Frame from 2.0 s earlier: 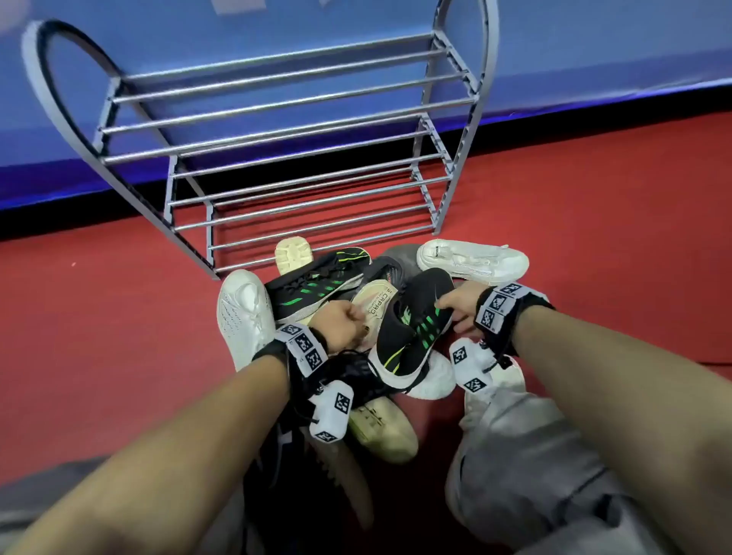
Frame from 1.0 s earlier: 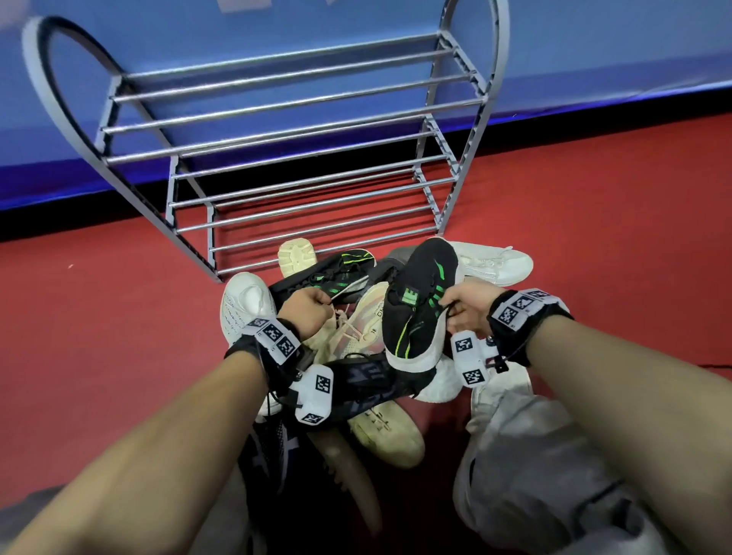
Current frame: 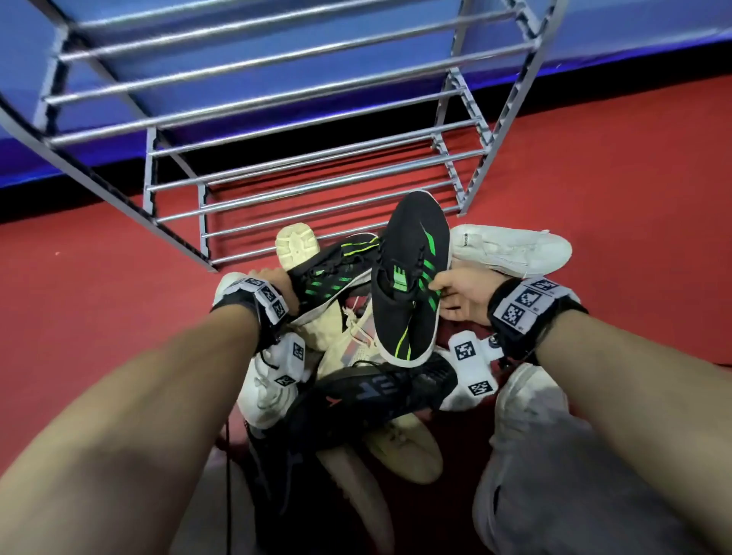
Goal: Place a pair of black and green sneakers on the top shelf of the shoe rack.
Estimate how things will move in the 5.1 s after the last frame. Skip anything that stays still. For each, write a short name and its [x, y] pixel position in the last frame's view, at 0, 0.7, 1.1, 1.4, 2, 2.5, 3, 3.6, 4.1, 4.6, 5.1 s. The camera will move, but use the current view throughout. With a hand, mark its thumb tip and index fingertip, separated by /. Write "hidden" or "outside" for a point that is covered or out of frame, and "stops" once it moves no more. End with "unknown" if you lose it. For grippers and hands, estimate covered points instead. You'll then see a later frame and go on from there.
black and green sneaker: [409, 278] [416, 286] [419, 263] [433, 254] [450, 268] [325, 190] outside outside outside outside outside
black and green sneaker: [333, 272] [334, 276] [328, 237] [345, 230] [354, 245] [188, 268] outside [7, 7] outside outside outside
left hand: [305, 300]/[287, 296] [271, 282]/[270, 290] [278, 268]/[281, 274] [311, 267]/[304, 272] [325, 254]/[327, 255] [214, 215]/[215, 241] [44, 98]/[69, 119] [53, 73]/[86, 98] [145, 130]/[62, 72] [117, 126]/[96, 98] [121, 139]/[88, 101]
right hand: [429, 292]/[425, 284] [420, 316]/[414, 307] [424, 291]/[420, 281] [432, 277]/[425, 271] [450, 270]/[434, 270] [404, 197]/[378, 181] [295, 18]/[263, 9] [245, 24]/[229, 18] [167, 44]/[203, 21] [136, 101]/[185, 98] [105, 108]/[156, 110]

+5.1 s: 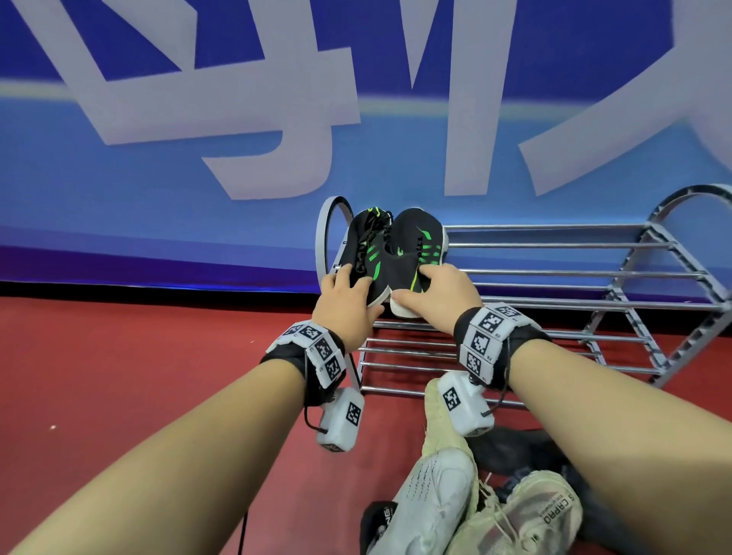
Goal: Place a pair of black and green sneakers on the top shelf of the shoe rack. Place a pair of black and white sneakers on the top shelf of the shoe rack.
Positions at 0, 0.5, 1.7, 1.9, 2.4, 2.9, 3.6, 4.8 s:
black and green sneaker: [414, 254] [418, 258] [443, 365] stops
black and green sneaker: [365, 249] [369, 255] [396, 408] stops
black and white sneaker: [376, 524] [376, 524] [376, 524] [376, 524] [376, 524] outside outside [350, 468]
left hand: [380, 303]/[367, 276] [373, 309]/[367, 278] [456, 514]/[457, 484] [427, 518]/[431, 499] [368, 537]/[370, 525] [379, 554]/outside [398, 548]/[384, 547] [327, 425]/[333, 412]
right hand: [391, 291]/[409, 292] [391, 315]/[406, 280] [513, 508]/[518, 453] outside/[492, 508] outside outside outside outside/[494, 554]

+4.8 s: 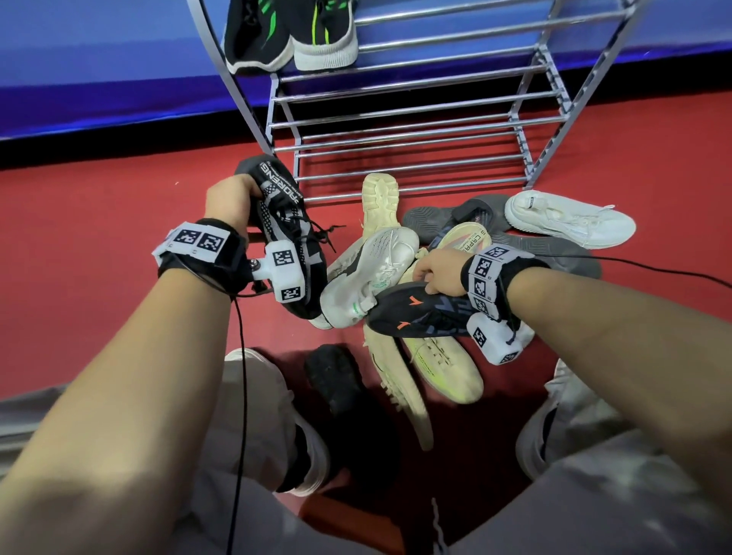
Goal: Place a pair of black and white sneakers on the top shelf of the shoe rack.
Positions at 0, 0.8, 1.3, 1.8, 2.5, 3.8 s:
black and white sneaker: [286, 235] [383, 280] [393, 285] [397, 284] [399, 254] [462, 285]
black and white sneaker: [349, 400] [349, 400] [349, 400] [352, 402] [313, 282] [410, 281]
left hand: [255, 201]/[259, 192] [348, 235]/[355, 241] [320, 333]/[323, 337] [331, 362]/[323, 357] [263, 226]/[251, 233] [409, 311]/[383, 309]
right hand: [428, 289]/[418, 282] [377, 273]/[384, 264] [386, 278]/[394, 265] [389, 277]/[398, 265] [390, 230]/[394, 231] [461, 273]/[472, 270]

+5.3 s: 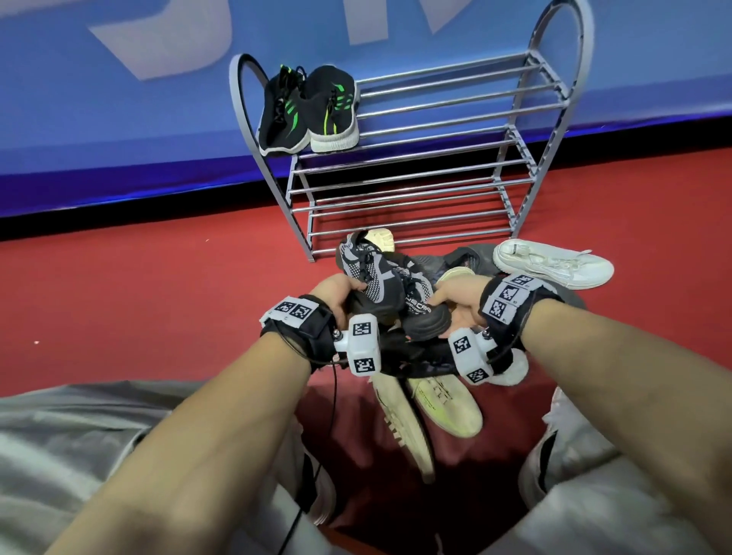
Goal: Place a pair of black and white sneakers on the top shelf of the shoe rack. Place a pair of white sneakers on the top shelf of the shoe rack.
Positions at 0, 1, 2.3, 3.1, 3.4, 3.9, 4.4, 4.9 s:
black and white sneaker: [371, 275] [401, 118] [388, 87] [380, 84] [380, 84] [382, 100] stops
black and white sneaker: [416, 298] [465, 108] [434, 86] [424, 83] [424, 84] [429, 95] stops
left hand: [365, 291]/[373, 297] [392, 141]/[405, 138] [414, 151]/[405, 116] [407, 128]/[395, 116] [402, 141]/[396, 109] [392, 190]/[396, 139] [346, 301]/[334, 274] [345, 322]/[331, 316]
right hand: [428, 308]/[427, 310] [485, 148]/[472, 128] [430, 98]/[443, 74] [418, 128]/[432, 97] [418, 129]/[430, 91] [409, 143]/[415, 103] [377, 259]/[378, 230] [385, 309]/[386, 289]

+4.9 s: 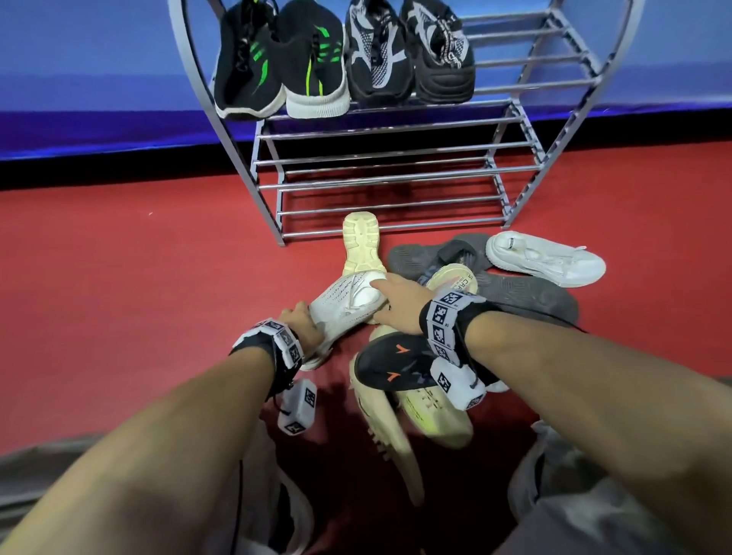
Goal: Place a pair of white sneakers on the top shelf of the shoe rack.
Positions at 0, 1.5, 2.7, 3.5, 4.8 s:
white sneaker with green accents: [343, 307] [391, 281] [412, 304] [413, 305] [450, 238]
white sneaker with green accents: hidden hidden [333, 320] [349, 322] hidden
left hand: [325, 325]/[306, 316] [377, 303]/[356, 315] [316, 346]/[303, 343] [342, 315]/[333, 328] [431, 226]/[436, 260]
right hand: [374, 316]/[373, 290] [398, 284]/[400, 296] [431, 326]/[422, 314] [430, 325]/[424, 316] [462, 272]/[444, 242]

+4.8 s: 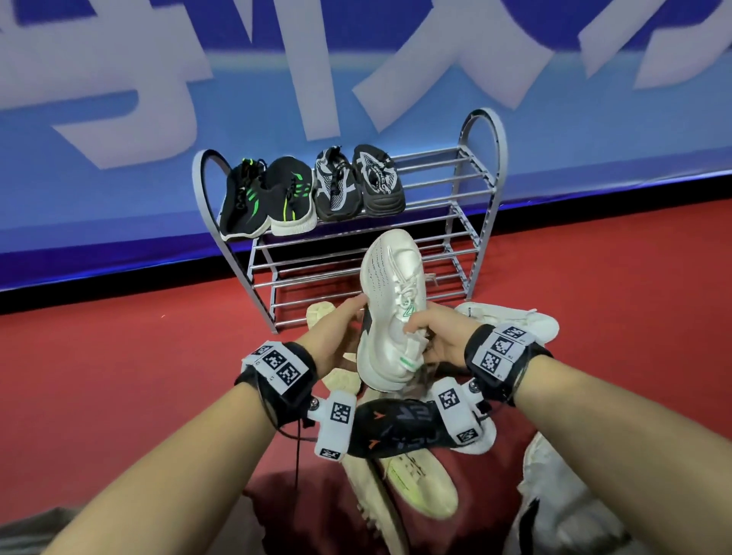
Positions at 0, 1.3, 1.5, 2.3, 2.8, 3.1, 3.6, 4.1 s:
white sneaker with green accents: [391, 309] [414, 135] [399, 141] [429, 160] stops
left hand: [374, 301]/[380, 326] [400, 142]/[401, 149] [383, 149]/[390, 156] [423, 172]/[412, 165] [444, 180]/[437, 184] [456, 221]/[441, 191] [451, 201]/[435, 186] [455, 201]/[435, 182]
right hand: [406, 335]/[393, 313] [477, 168]/[474, 144] [478, 170]/[467, 163] [458, 159]/[460, 164] [466, 203]/[451, 168] [465, 206]/[455, 158] [472, 191]/[469, 150] [472, 199]/[461, 162]

